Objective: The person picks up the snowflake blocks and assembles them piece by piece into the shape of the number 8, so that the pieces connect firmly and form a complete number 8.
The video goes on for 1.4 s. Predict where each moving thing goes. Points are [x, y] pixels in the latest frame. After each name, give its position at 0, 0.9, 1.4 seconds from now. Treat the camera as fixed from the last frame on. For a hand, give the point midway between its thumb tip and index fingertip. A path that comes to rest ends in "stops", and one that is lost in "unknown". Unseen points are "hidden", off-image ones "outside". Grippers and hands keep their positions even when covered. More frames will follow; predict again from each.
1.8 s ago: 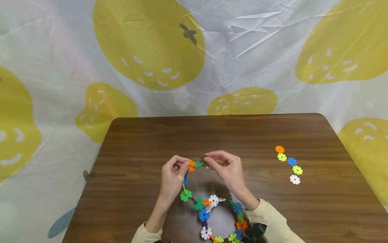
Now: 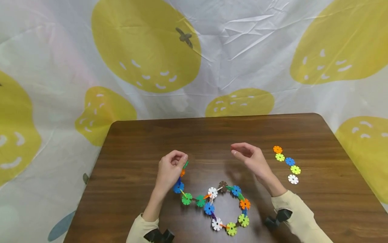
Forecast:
multicolored snowflake block assembly: [212, 193] [208, 184] [208, 184]
orange snowflake block: [277, 150] [270, 150] [259, 156]
left hand: [191, 155] [182, 152] [184, 153]
right hand: [232, 148] [264, 149] [257, 154]

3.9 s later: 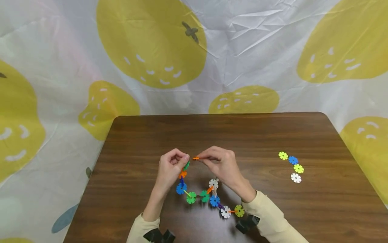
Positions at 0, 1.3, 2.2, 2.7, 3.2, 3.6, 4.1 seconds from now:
yellow snowflake block: [283, 155] [283, 155] [283, 155] [283, 155] [281, 155] [280, 155] [267, 161]
right hand: [201, 157] [202, 158] [203, 158] [215, 153] [263, 151] [270, 158] [264, 159]

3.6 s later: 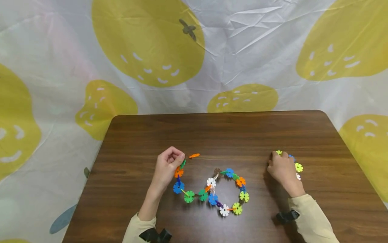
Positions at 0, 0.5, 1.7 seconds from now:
yellow snowflake block: [279, 153] [266, 160] [234, 157]
right hand: [269, 157] [263, 158] [235, 154]

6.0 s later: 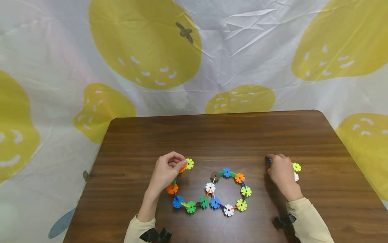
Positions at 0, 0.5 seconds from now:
right hand: [269, 159] [259, 158]

